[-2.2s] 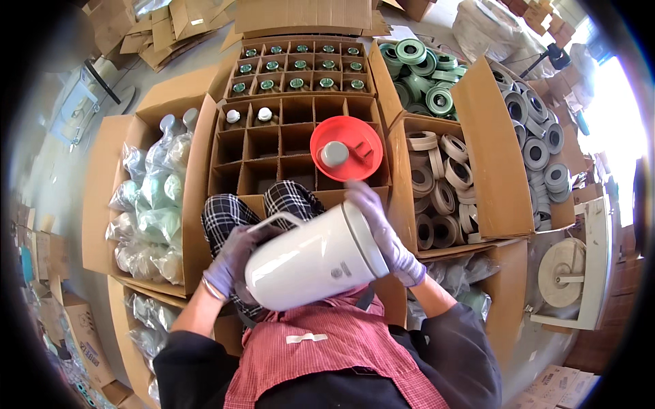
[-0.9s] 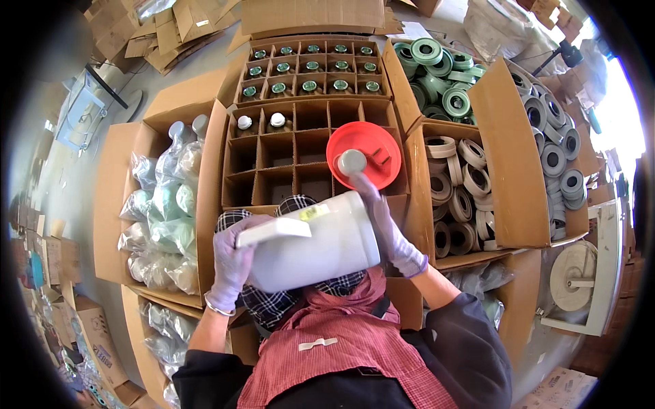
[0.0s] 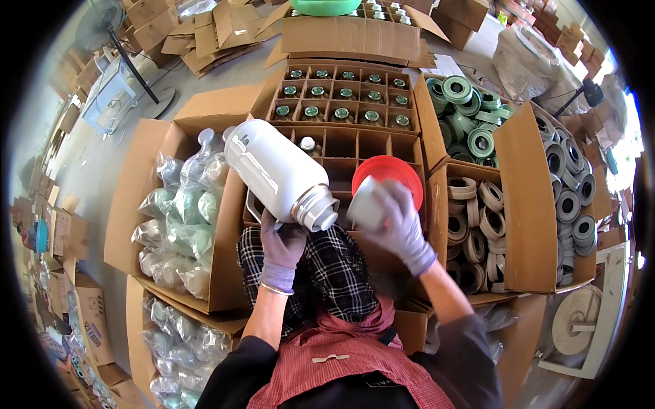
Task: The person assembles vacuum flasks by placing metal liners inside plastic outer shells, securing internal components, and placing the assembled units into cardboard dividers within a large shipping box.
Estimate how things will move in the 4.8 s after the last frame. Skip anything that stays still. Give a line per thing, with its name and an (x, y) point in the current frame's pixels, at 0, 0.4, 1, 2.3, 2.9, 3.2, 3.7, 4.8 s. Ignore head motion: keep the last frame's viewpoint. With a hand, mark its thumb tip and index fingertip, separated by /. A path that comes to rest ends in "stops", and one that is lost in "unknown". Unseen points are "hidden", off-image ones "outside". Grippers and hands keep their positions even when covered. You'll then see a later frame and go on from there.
white vacuum flask with handle: (274, 169) (283, 161) (279, 271) (268, 273) (267, 254) (299, 289) (303, 302) (303, 302)
light gray cup lid: (369, 204) (337, 220) hidden hidden hidden (270, 207) (286, 244) (286, 244)
gray flask base ring: (242, 138) (245, 122) (312, 257) (303, 268) (323, 262) (322, 335) (330, 343) hidden
small red hand tool: (406, 200) (406, 200) (407, 196) (288, 259) (350, 258) (406, 194) stops
clear plastic bag: hidden hidden hidden hidden hidden hidden (370, 272) (330, 164)
left hand: (270, 205)/(285, 191) (277, 205)/(298, 188) (229, 258)/(228, 250) (260, 246)/(267, 248) (208, 224)/(220, 216) (296, 271)/(306, 261) (236, 220)/(244, 201) (307, 177)/(308, 173)
right hand: (362, 226)/(374, 193) (375, 231)/(348, 214) (400, 199)/(405, 192) (323, 278)/(296, 283) (333, 272)/(333, 262) (401, 196)/(407, 195) (373, 268)/(375, 265) (354, 197)/(370, 178)

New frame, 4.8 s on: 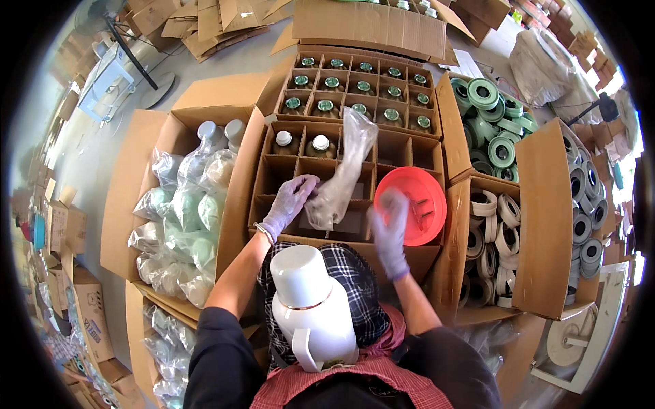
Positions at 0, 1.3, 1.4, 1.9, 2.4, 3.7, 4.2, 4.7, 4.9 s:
white vacuum flask with handle: (315, 325) (325, 324) (309, 318) (165, 152) (177, 137) stops
clear plastic bag: (343, 172) (319, 310) (298, 312) (156, 160) (174, 135) stops
white plastic flask shell: (205, 151) (205, 151) (205, 151) (205, 151) (205, 151) (205, 151) (334, 310) (326, 302) (326, 302)
light gray cup lid: (209, 133) (209, 133) (209, 133) (209, 133) (209, 133) (288, 213) (404, 200) stops
silver flask liner with white stopper: (320, 146) (320, 146) (320, 146) (320, 146) (320, 146) (320, 146) (320, 146) (316, 135) (313, 166)
left hand: (317, 186)/(318, 179) (314, 337)/(293, 318) (274, 330)/(270, 324) (164, 182)/(166, 172) (202, 141)/(195, 137) (270, 230)/(276, 214) (339, 279)/(350, 264) (281, 171)/(288, 168) (274, 147)/(303, 140)
right hand: (370, 211)/(388, 191) (373, 362)/(368, 358) (373, 361)/(367, 356) (257, 255)/(240, 240) (265, 266)/(258, 247) (347, 254)/(350, 203) (353, 168)/(359, 156) (322, 143)/(324, 123) (337, 202)/(330, 169)

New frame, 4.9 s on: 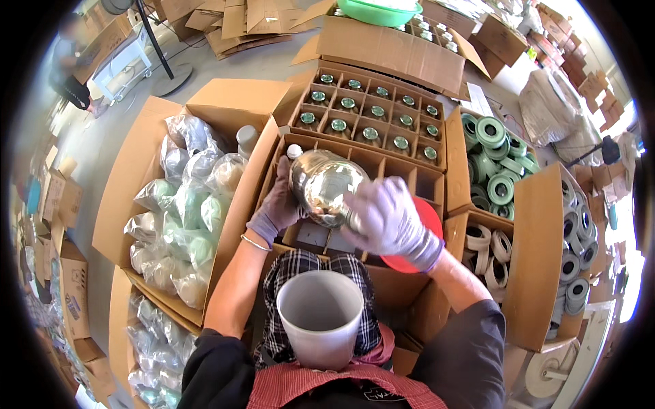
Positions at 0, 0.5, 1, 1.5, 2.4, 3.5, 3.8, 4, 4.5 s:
white plastic flask shell: (320, 319) (301, 336) (281, 343) (292, 316) (331, 336) (335, 355) (337, 358) (336, 358) (333, 353)
silver flask liner with white stopper: (327, 188) (260, 294) (307, 338) (331, 298) (338, 308) (340, 332) hidden hidden hidden
gray flask base ring: hidden hidden hidden hidden (555, 254) (338, 290) (348, 309) stops
left hand: (290, 162)/(319, 159) (254, 308)/(251, 268) (277, 341)/(272, 309) (274, 311)/(273, 285) (332, 318)/(349, 301) (325, 317)/(337, 270) (327, 338)/(349, 306) (326, 347)/(350, 313) (331, 277)/(335, 250)
right hand: (348, 227)/(348, 197) (355, 376)/(361, 345) (316, 391)/(314, 337) (324, 371)/(356, 306) (557, 252)/(553, 260) (408, 280)/(398, 276) (381, 294)/(369, 280) (382, 298)/(371, 286) (356, 360)/(353, 332)

